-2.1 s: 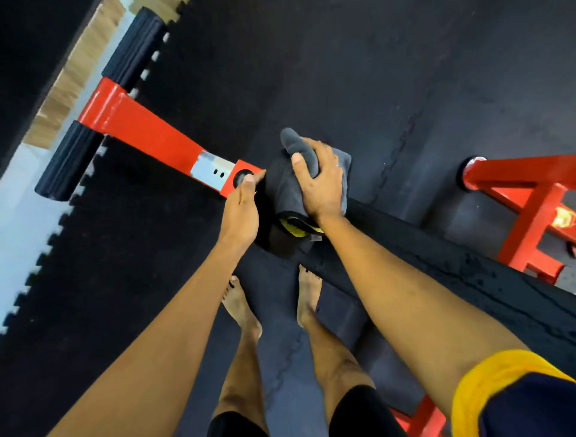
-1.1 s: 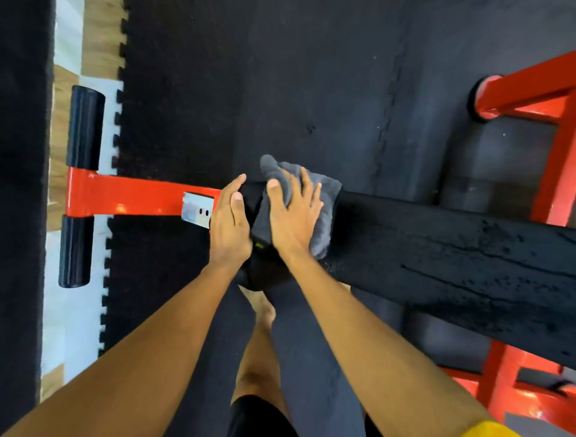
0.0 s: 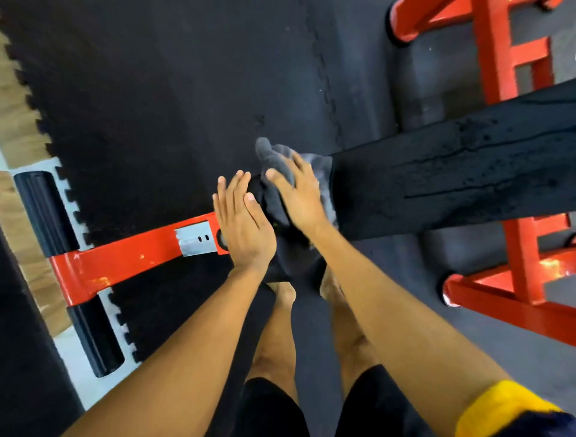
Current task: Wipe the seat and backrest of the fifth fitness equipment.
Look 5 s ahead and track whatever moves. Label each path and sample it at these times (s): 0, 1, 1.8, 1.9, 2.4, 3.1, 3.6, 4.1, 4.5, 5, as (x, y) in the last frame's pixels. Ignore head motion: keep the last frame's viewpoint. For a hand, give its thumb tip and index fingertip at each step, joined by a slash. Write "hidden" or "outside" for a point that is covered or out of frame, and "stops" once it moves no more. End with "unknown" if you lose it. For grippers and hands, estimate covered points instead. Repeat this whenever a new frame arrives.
gray and lime-green cleaning cloth: (297, 185) (303, 196) (308, 254) (302, 268) (308, 253) (316, 222) (300, 173) (294, 171) (312, 184) (385, 149)
left hand: (243, 195)/(244, 176) (257, 194)/(257, 171) (274, 200)/(274, 180) (273, 200)/(274, 180) (271, 200)/(279, 183) (271, 199)/(281, 186) (272, 198)/(280, 193) (270, 197)/(277, 193) (270, 200)/(277, 192) (310, 203)/(294, 178)
right hand: (268, 170)/(282, 153) (297, 168)/(303, 167) (306, 234)/(318, 224) (307, 249)/(325, 239) (319, 235)/(317, 231) (293, 218)/(306, 191) (270, 171)/(262, 165) (266, 169)/(259, 167) (300, 154)/(298, 160) (339, 162)/(341, 141)

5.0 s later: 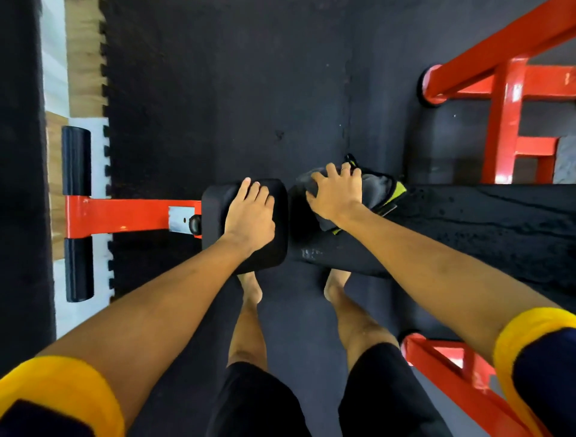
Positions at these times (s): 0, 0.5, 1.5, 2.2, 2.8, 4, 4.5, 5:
gray and lime-green cleaning cloth: (353, 194) (334, 187) (317, 190) (317, 203) (321, 236) (336, 205) (319, 201) (332, 189)
left hand: (270, 219)/(266, 195) (281, 217)/(279, 186) (283, 216)/(281, 184) (282, 215)/(282, 185) (280, 238)/(283, 210) (282, 237)/(284, 208) (287, 231)/(285, 205) (285, 220)/(287, 194)
right hand: (309, 193)/(320, 176) (295, 199)/(292, 177) (292, 216)/(287, 190) (298, 238)/(288, 204) (328, 276)/(304, 264) (315, 239)/(306, 217) (294, 229)/(285, 208) (306, 218)/(295, 197)

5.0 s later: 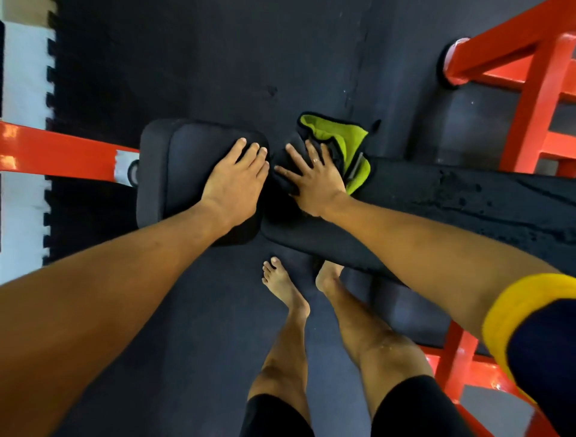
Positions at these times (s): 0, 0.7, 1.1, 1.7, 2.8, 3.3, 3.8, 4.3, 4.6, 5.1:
gray and lime-green cleaning cloth: (326, 158) (362, 160) (360, 160) (364, 193) (349, 234) (371, 193) (398, 176) (472, 171) (407, 164) (449, 163)
left hand: (260, 185)/(269, 152) (266, 184)/(274, 150) (268, 184)/(274, 151) (268, 216)/(274, 184) (271, 215)/(271, 187) (311, 236)/(309, 206) (333, 206)/(330, 179) (372, 181)/(355, 155) (371, 183)/(350, 159) (373, 182)/(354, 157)
right hand: (288, 190)/(279, 161) (325, 171)/(330, 139) (330, 176)/(329, 142) (345, 239)/(336, 202) (349, 278)/(319, 261) (347, 233)/(329, 202) (375, 224)/(355, 189) (450, 194)/(435, 158) (372, 169)/(366, 143) (411, 174)/(410, 146)

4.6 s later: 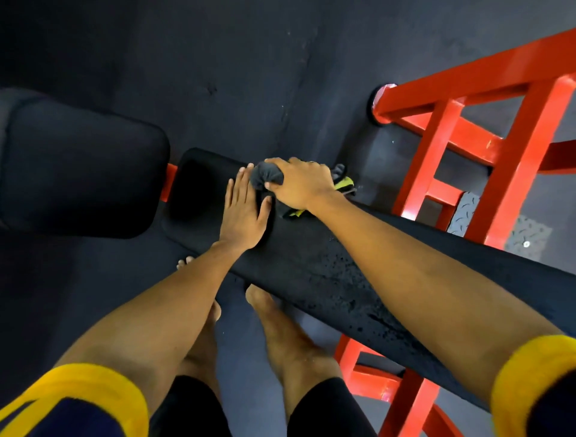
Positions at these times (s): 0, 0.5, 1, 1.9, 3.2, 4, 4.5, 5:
gray and lime-green cleaning cloth: (299, 185) (330, 190) (336, 207) (341, 225) (311, 313) (353, 336) (382, 303) (391, 280)
left hand: (266, 197)/(252, 171) (267, 196)/(256, 170) (267, 191)/(261, 169) (275, 193)/(287, 179) (315, 223)/(332, 193) (325, 235)/(340, 201) (322, 231)/(340, 200) (320, 227)/(339, 199)
right hand: (264, 184)/(266, 158) (296, 195)/(302, 169) (284, 239)/(298, 197) (295, 228)/(330, 204) (301, 277)/(319, 333) (333, 297)/(364, 348) (336, 275)/(385, 274) (338, 259)/(392, 244)

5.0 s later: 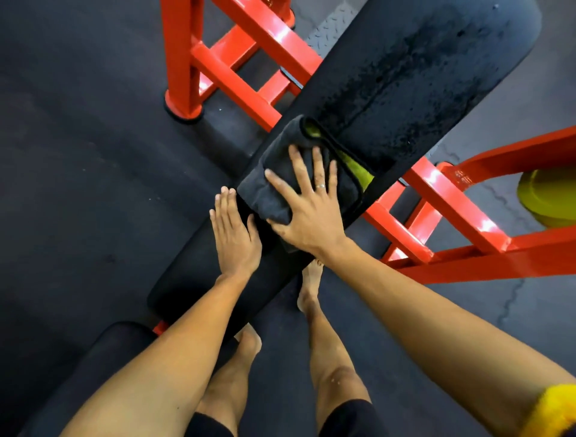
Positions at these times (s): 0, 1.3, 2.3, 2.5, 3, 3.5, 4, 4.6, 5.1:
gray and lime-green cleaning cloth: (304, 178) (302, 117) (284, 132) (324, 100) (378, 114) (396, 143) (416, 149) (432, 130) (446, 96)
left hand: (245, 218)/(226, 193) (238, 195)/(223, 188) (240, 194)/(224, 187) (249, 182)/(236, 173) (269, 161)/(251, 152) (282, 154)/(260, 139) (317, 111)/(291, 97) stops
right hand: (273, 216)/(273, 166) (287, 153)/(258, 119) (277, 175)/(258, 143) (317, 144)/(297, 102) (365, 160)/(356, 106) (372, 174)/(392, 124) (389, 145)/(467, 125) (405, 118)/(485, 105) (420, 131)/(427, 72)

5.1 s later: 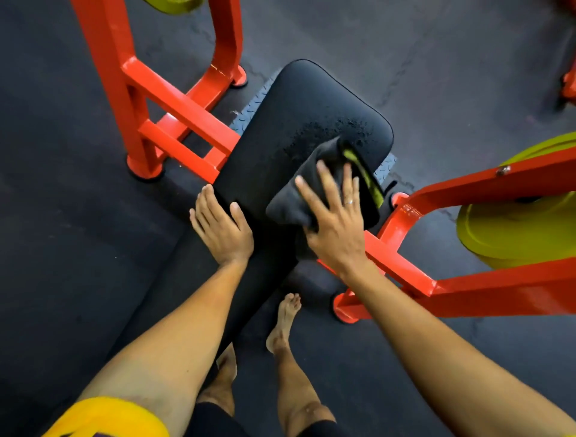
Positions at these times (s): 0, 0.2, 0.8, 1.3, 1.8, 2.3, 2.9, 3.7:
gray and lime-green cleaning cloth: (326, 191) (307, 176) (296, 170) (264, 138) (266, 133) (278, 92) (290, 81) (303, 77)
left hand: (228, 203)/(205, 190) (228, 202)/(205, 191) (225, 203)/(207, 190) (226, 207)/(207, 190) (225, 194)/(217, 182) (226, 195)/(217, 182) (231, 177)/(225, 170) (249, 130)/(249, 130)
right hand: (312, 218)/(304, 175) (283, 208)/(277, 161) (282, 206)/(256, 170) (254, 181)/(229, 146) (255, 173)/(228, 138) (257, 114)/(239, 99) (273, 119)/(265, 73) (288, 98)/(299, 45)

